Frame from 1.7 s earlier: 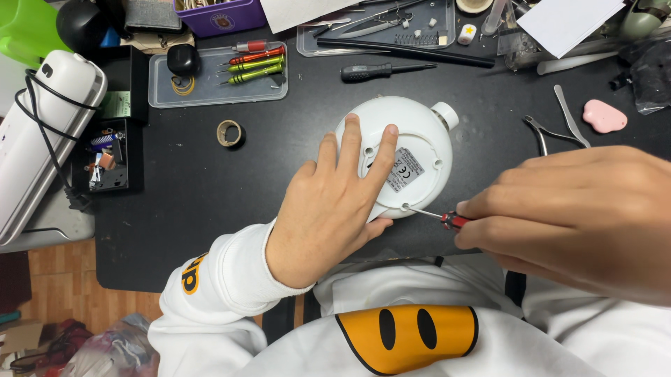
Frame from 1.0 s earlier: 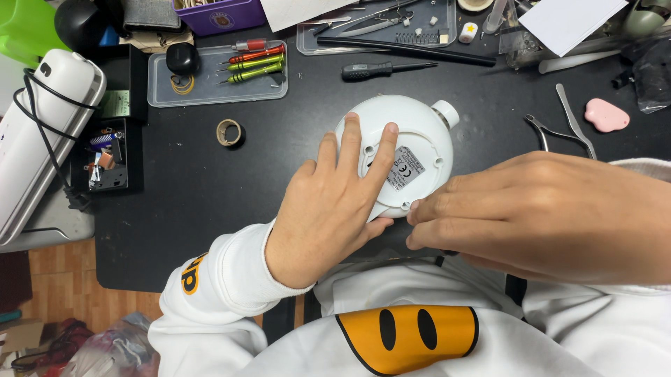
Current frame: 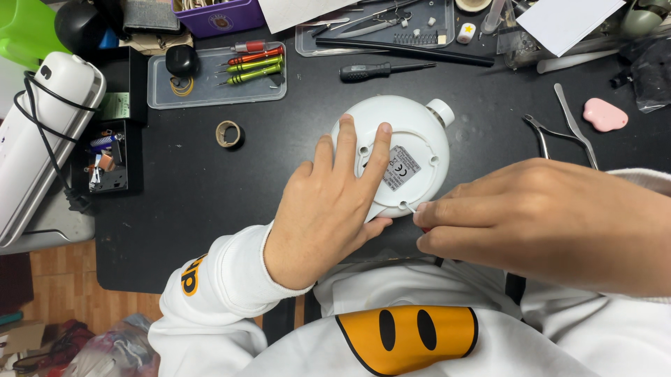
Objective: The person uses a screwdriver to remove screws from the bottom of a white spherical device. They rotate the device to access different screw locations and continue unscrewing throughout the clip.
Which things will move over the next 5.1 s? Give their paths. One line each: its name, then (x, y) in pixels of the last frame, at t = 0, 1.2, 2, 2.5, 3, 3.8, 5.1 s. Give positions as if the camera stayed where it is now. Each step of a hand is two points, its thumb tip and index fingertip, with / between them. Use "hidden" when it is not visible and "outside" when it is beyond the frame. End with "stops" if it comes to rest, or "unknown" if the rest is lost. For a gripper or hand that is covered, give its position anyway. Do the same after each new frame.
white spherical device with cord: (393, 155) (380, 141) (375, 133) stops
red-handled screwdriver: (416, 213) (402, 180) (399, 164) (402, 147) (404, 143) (418, 133) (414, 140)
left hand: (388, 221)/(389, 128) (390, 201)/(360, 104) (397, 189)/(346, 98) (394, 189)/(345, 96) (396, 189)/(344, 96) (334, 144)/(343, 95) (354, 190)/(354, 93)
right hand: (462, 235)/(440, 242) (414, 186)/(365, 158) (403, 157)/(363, 140) (417, 139)/(366, 117) (404, 133)/(382, 127) (401, 127)/(388, 120) (405, 142)/(381, 121)

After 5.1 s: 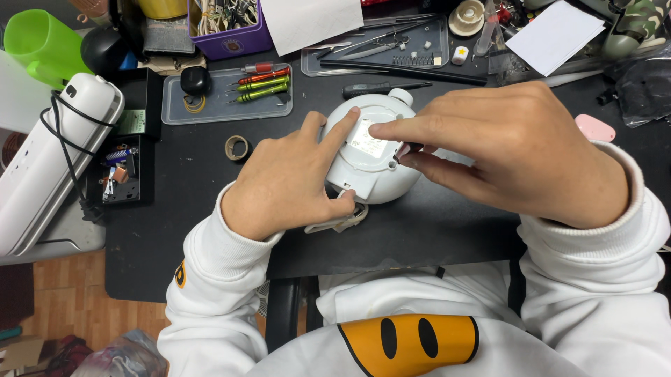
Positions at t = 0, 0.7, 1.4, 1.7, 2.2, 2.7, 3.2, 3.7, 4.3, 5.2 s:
white spherical device with cord: (374, 148) (374, 148) (372, 147) (373, 147) (374, 147) (374, 147) (375, 146) (376, 148) (386, 146) (395, 140)
red-handled screwdriver: (409, 149) (406, 150) (413, 143) (404, 135) (403, 134) (407, 131) (397, 134) (407, 129) (419, 122) (434, 105)
left hand: (355, 198)/(355, 109) (355, 197)/(355, 109) (356, 196)/(355, 109) (357, 197)/(354, 108) (356, 197)/(354, 110) (357, 197)/(355, 109) (360, 198)/(355, 112) (365, 199)/(356, 113) (385, 197)/(361, 116) (360, 185)/(374, 112)
right hand: (401, 151)/(379, 132) (406, 145)/(377, 131) (387, 144)/(380, 134) (398, 149)/(367, 92) (387, 144)/(375, 121) (381, 138)/(381, 120) (392, 144)/(366, 113) (387, 132)/(378, 121) (407, 119)/(387, 122) (421, 118)/(400, 86)

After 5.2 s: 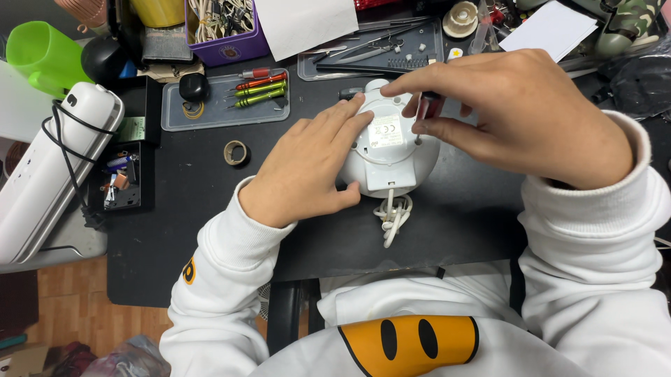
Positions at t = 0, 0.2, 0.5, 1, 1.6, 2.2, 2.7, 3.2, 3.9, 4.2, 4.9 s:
white spherical device with cord: (389, 142) (385, 140) (382, 143) (389, 152) (402, 151) (405, 148) (405, 148) (405, 148) (415, 148) stops
red-handled screwdriver: (426, 108) (421, 99) (424, 76) (421, 62) (415, 65) (451, 55) (482, 42) (524, 35) (550, 40) (555, 41) (557, 55)
left hand: (357, 188)/(368, 116) (360, 189)/(363, 116) (373, 196)/(353, 130) (389, 218)/(372, 163) (415, 244)/(411, 199) (263, 105)/(259, 116) (263, 107)/(264, 108) (297, 108)/(288, 104) (433, 148)/(427, 156) (414, 137)/(419, 162) (415, 148)/(423, 155)
right hand: (413, 121)/(392, 90) (406, 110)/(393, 82) (407, 90)/(404, 64) (397, 79)/(417, 56) (391, 83)/(411, 63) (415, 64)/(440, 42) (432, 45)/(461, 35) (481, 37)/(514, 15) (503, 48)/(540, 18) (505, 50)/(545, 24) (508, 76)/(555, 18)

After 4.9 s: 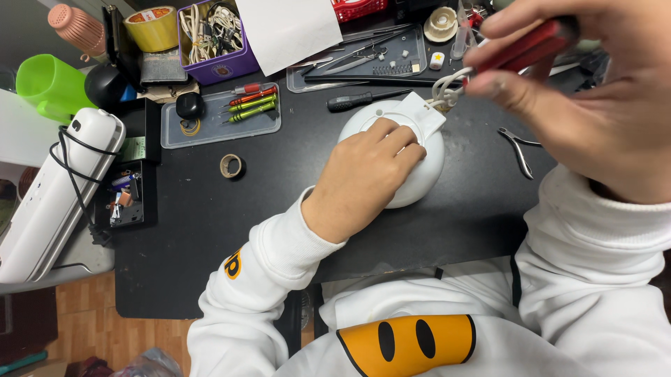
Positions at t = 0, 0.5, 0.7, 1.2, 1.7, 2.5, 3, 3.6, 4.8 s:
red-handled screwdriver: (508, 59) (448, 101) (448, 99) (445, 100) (431, 124) (443, 125) (440, 134) (433, 118) (434, 139)
left hand: (398, 152)/(405, 158) (416, 181)/(392, 105) (417, 192)/(392, 104) stops
right hand: (467, 81)/(502, 25) (422, 126)/(430, 94) (422, 123)/(430, 92) (425, 122)/(425, 94) (433, 140)/(421, 133) (444, 139)/(436, 135) (449, 143)/(435, 140) (431, 132)/(427, 121) (449, 141)/(426, 143)

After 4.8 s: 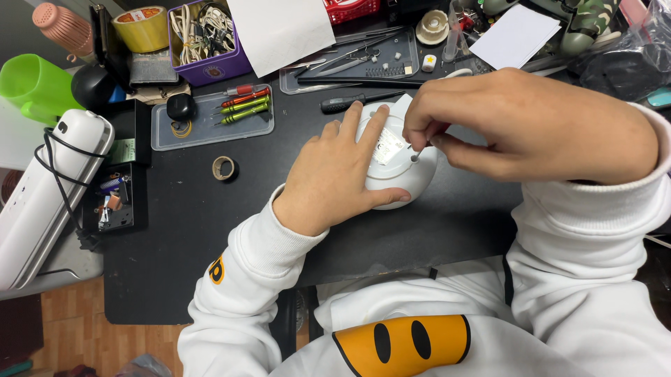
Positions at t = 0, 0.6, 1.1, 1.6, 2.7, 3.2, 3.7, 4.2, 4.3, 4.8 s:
red-handled screwdriver: (428, 140) (428, 126) (427, 126) (426, 125) (424, 125) (426, 127) (422, 136) stops
right hand: (442, 143)/(420, 145) (414, 144)/(408, 129) (417, 145)/(404, 128) (426, 143)/(397, 118) (420, 144)/(406, 121) (421, 149)/(414, 128) (418, 154)/(394, 136) (432, 144)/(377, 128) (429, 148)/(376, 140) (419, 156)/(385, 136)

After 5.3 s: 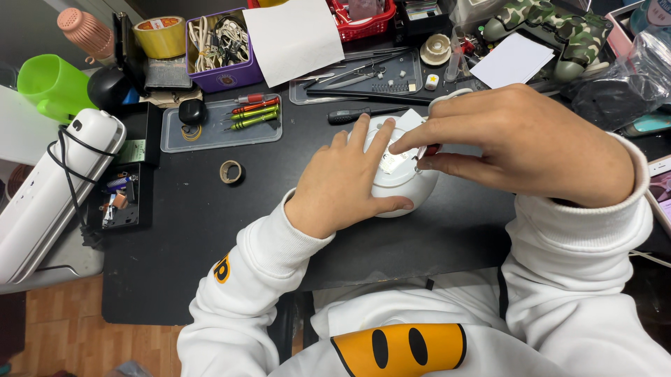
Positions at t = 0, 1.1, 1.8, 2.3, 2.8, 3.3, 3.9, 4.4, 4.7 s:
right hand: (423, 165)/(397, 151) (432, 155)/(391, 128) (448, 163)/(402, 144) (430, 156)/(391, 133) (424, 155)/(392, 130) (428, 163)/(382, 118) (435, 142)/(388, 128) (445, 141)/(395, 137) (450, 146)/(400, 157)

